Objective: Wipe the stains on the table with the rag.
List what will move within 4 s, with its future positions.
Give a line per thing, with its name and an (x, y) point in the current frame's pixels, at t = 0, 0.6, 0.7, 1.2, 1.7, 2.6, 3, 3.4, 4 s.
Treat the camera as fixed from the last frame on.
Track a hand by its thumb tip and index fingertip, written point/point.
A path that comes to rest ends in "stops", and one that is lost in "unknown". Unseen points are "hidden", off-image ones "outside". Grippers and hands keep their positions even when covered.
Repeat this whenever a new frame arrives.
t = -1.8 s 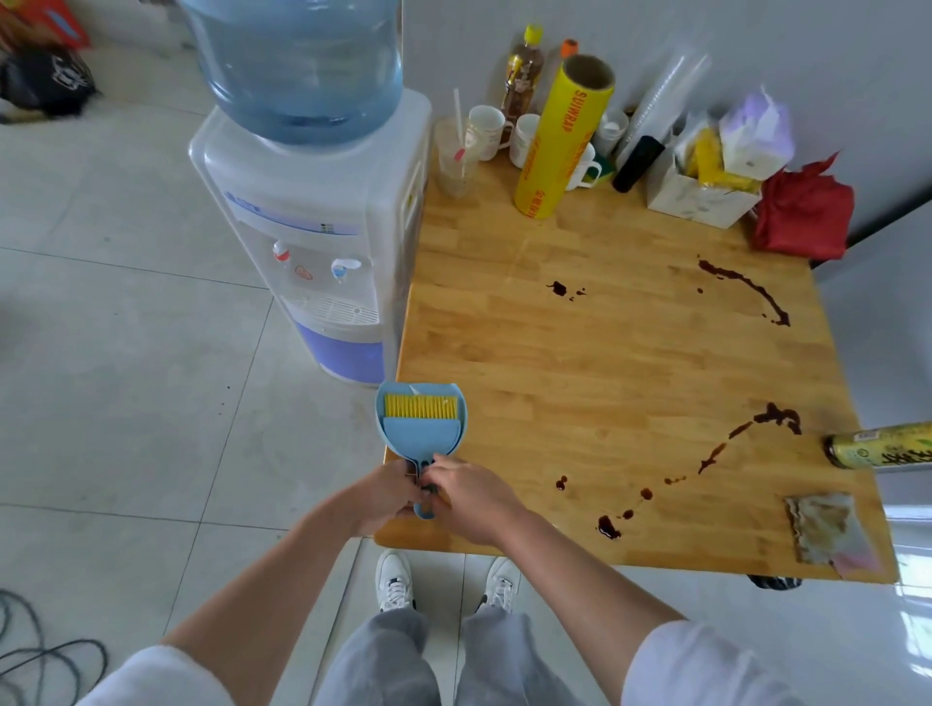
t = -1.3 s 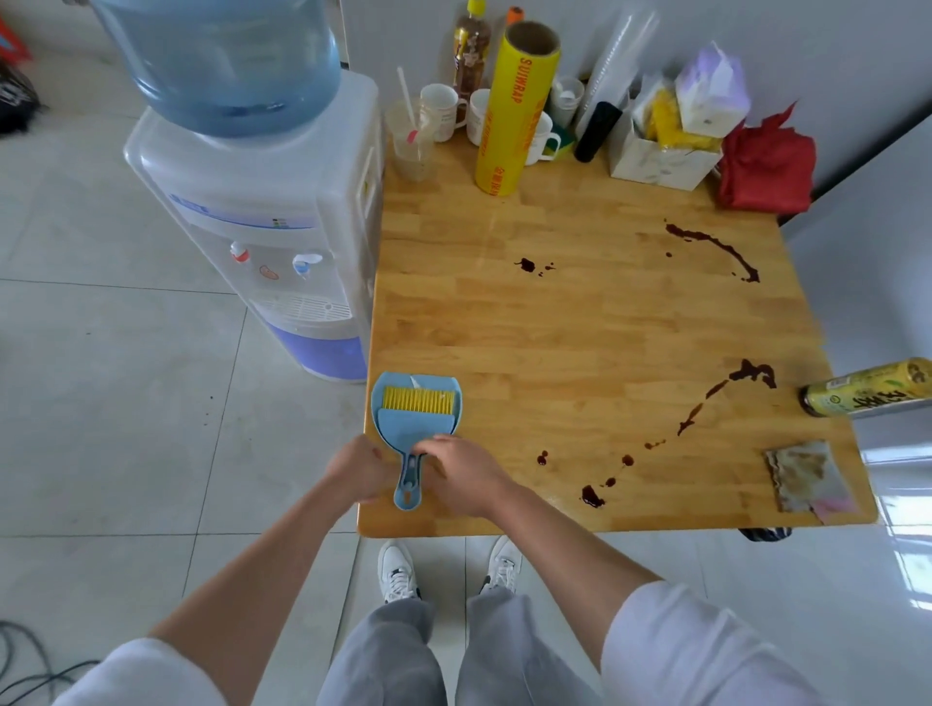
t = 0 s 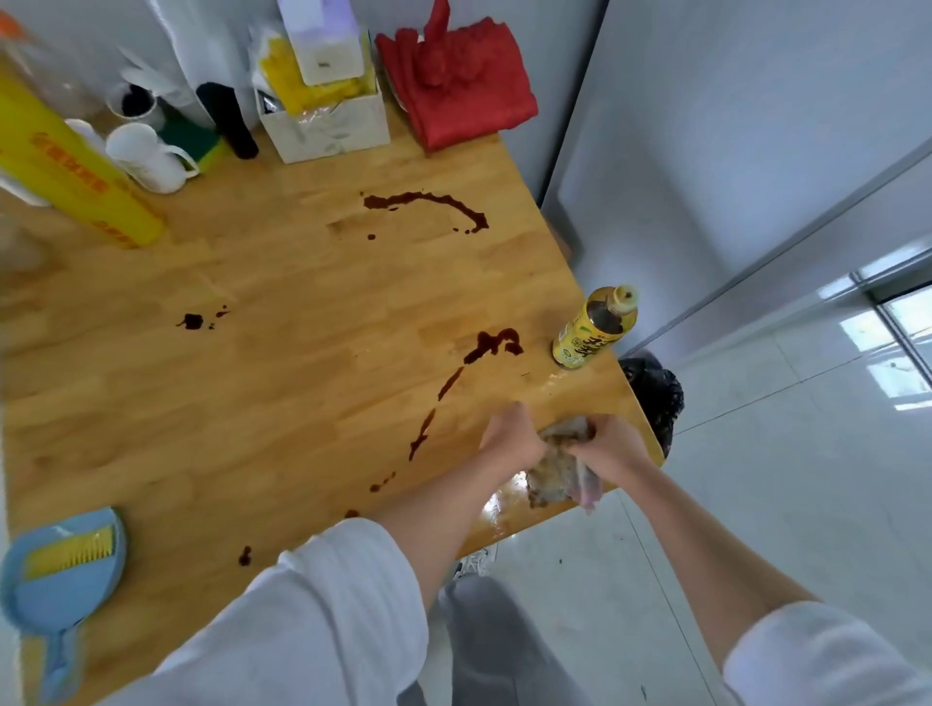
stained grey rag: (561, 463) (353, 372) (301, 377) (200, 292) (282, 182) (174, 220) (189, 188) (280, 201) (286, 208)
yellow roll of cling film: (70, 163) (70, 163) (70, 163) (70, 163) (70, 163) (7, 125) (11, 116) (126, 96) (203, 66)
left hand: (548, 449)/(537, 427) (344, 361)/(354, 369) (290, 361)/(307, 364) (197, 263)/(229, 292) (163, 208)/(155, 222) (83, 168)/(17, 152) (82, 168)/(21, 144) (173, 158)/(135, 130) (243, 135)/(183, 98)
right hand: (563, 445)/(571, 437) (369, 343)/(368, 328) (318, 346)/(323, 328) (154, 325)/(220, 283) (293, 197)/(290, 191) (192, 224)/(180, 224) (193, 193)/(191, 196) (288, 199)/(284, 190) (293, 202)/(287, 194)

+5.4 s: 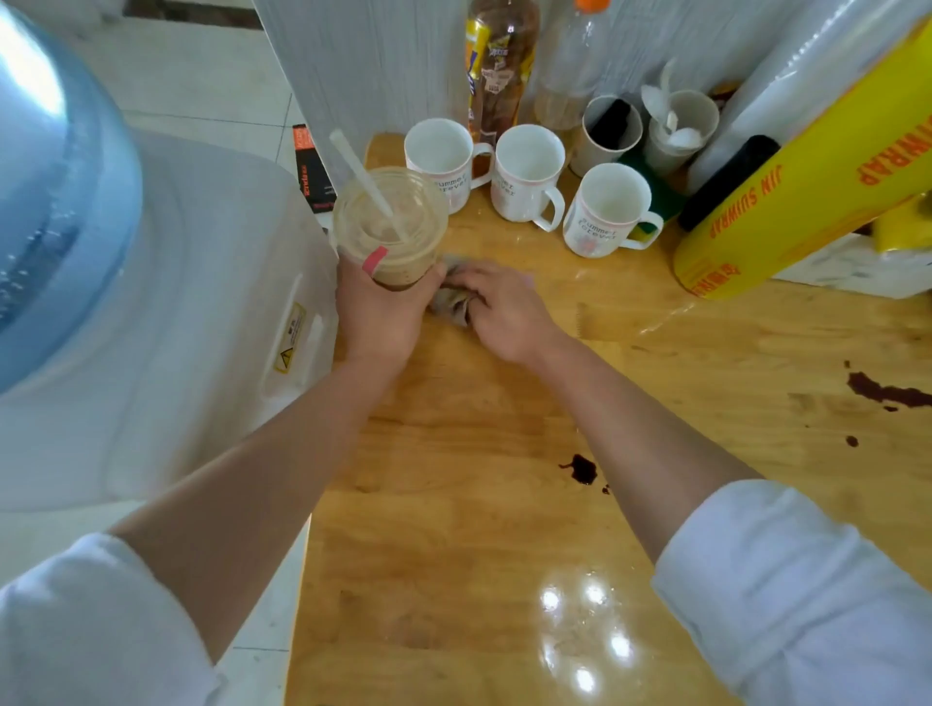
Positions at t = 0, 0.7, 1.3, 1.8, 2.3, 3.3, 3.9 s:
stained grey rag: (454, 294) (674, 308) (481, 328) (379, 276) (348, 181) (423, 288) (412, 342)
clear plastic cup with straw: (392, 231) (491, 201) (524, 212) stops
left hand: (447, 263)/(383, 239) (530, 244)/(463, 204) (431, 335)/(428, 305) (411, 371)/(409, 323) (417, 361)/(414, 304) (391, 425)/(406, 399) (417, 450)/(429, 393)
right hand: (472, 301)/(444, 285) (697, 330)/(678, 302) (509, 337)/(478, 323) (402, 272)/(374, 276) (347, 189)/(350, 197) (441, 304)/(420, 281) (443, 359)/(403, 350)

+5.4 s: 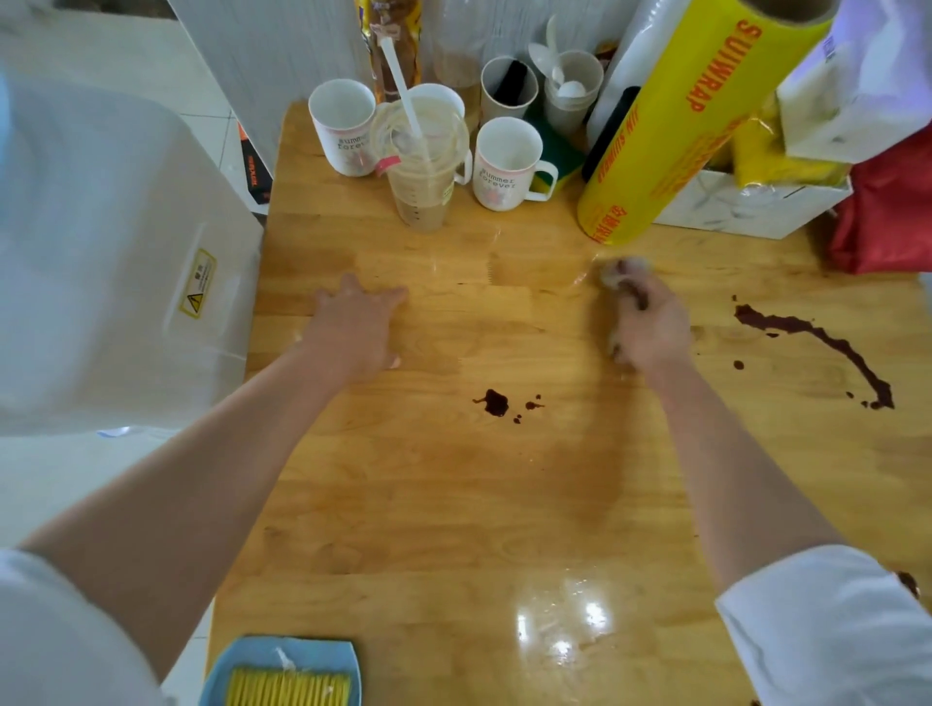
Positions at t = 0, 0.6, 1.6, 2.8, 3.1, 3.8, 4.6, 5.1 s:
stained grey rag: (625, 288) (548, 370) (485, 417) (592, 317) (361, 390) (408, 323) (331, 474) (346, 485)
left hand: (400, 359)/(400, 289) (400, 355)/(400, 283) (369, 398)/(371, 355) (324, 394)/(354, 359) (302, 394)/(312, 365) (268, 428)/(275, 378) (286, 372)/(286, 399) (317, 413)/(322, 365)
right hand: (626, 295)/(612, 272) (566, 386)/(539, 362) (508, 430)/(481, 407) (607, 327)/(589, 309) (385, 393)/(357, 400) (433, 337)/(402, 321) (364, 461)/(327, 483) (377, 491)/(344, 491)

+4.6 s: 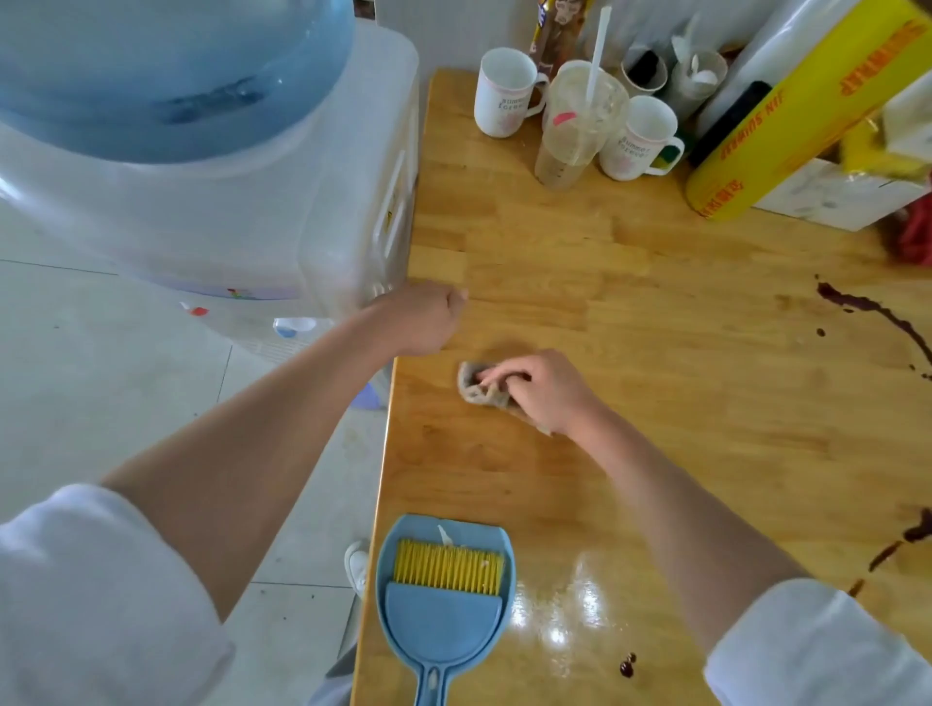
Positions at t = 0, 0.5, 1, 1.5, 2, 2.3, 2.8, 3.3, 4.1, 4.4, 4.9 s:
stained grey rag: (484, 384) (496, 395) (434, 418) (430, 438) (400, 404) (476, 273) (530, 270) (722, 336) (682, 416) (837, 413) (810, 448)
left hand: (462, 287)/(444, 317) (472, 331)/(470, 294) (473, 326)/(472, 293) (486, 312)/(466, 299) (466, 271)/(452, 276) (459, 260)/(457, 260) (497, 227)/(472, 248) (507, 293)/(487, 248) (635, 363)/(629, 302) (636, 363)/(632, 302) (584, 396)/(589, 346)
right hand: (512, 376)/(482, 390) (524, 402)/(494, 400) (467, 421)/(430, 421) (459, 437)/(427, 444) (427, 412)/(395, 406) (488, 303)/(459, 290) (539, 297)/(518, 273) (733, 349)/(714, 326) (699, 438)/(674, 418) (849, 427)/(832, 408) (831, 461)/(804, 449)

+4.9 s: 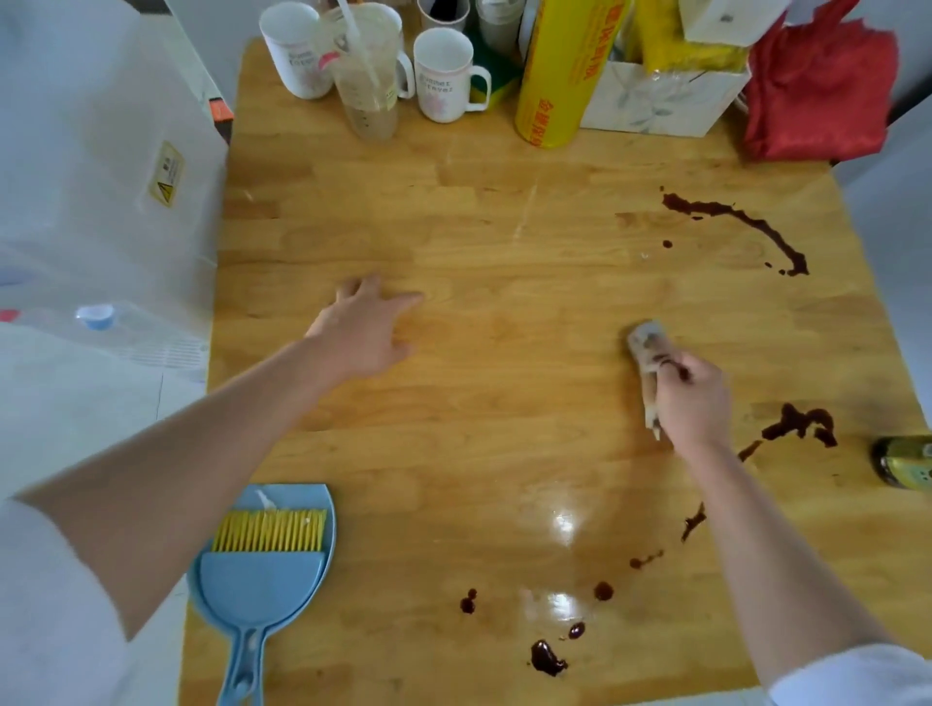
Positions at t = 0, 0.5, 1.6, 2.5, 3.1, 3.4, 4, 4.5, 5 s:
blue dustpan with nested yellow-bristled brush: (264, 560) (264, 560) (264, 560) (264, 560) (264, 560) (282, 558) (297, 304) (290, 252) (290, 252)
stained grey rag: (651, 361) (636, 400) (581, 384) (260, 450) (400, 403) (393, 431) (395, 396) (391, 388) (433, 413)
left hand: (411, 343)/(417, 292) (408, 356)/(411, 299) (416, 359)/(413, 302) (233, 368)/(263, 344) (294, 491)/(225, 426) (350, 568)/(258, 460) (352, 305)/(267, 222) (343, 274)/(257, 195) (256, 383)/(260, 376)
right hand: (669, 370)/(647, 363) (658, 408)/(636, 400) (591, 387)/(580, 368) (291, 444)/(251, 463) (417, 419)/(390, 403) (418, 440)/(377, 444) (413, 405)/(383, 382) (394, 404)/(383, 374) (436, 421)/(417, 398)

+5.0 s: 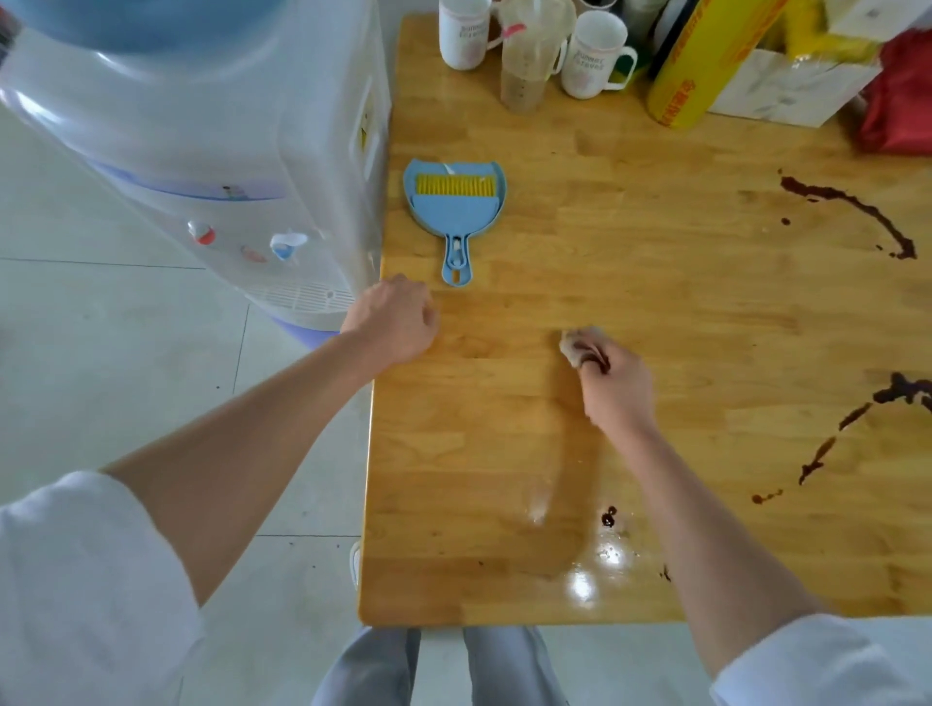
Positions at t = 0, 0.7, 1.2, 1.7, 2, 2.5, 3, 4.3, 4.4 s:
stained grey rag: (584, 349) (416, 378) (514, 364) (667, 387) (605, 459) (694, 454) (751, 466) (668, 547) (685, 562)
left hand: (433, 310)/(428, 307) (412, 337)/(452, 308) (441, 352)/(452, 301) (498, 395)/(508, 333) (502, 396)/(510, 332) (590, 402)/(579, 331) (592, 401)/(580, 331) (546, 447)/(504, 366) (538, 447)/(503, 367)
right hand: (587, 357)/(569, 335) (430, 390)/(406, 372) (516, 378)/(505, 356) (670, 407)/(660, 375) (609, 466)/(589, 468) (709, 455)/(681, 449) (766, 469)/(743, 464) (687, 562)/(652, 540) (707, 570)/(675, 553)

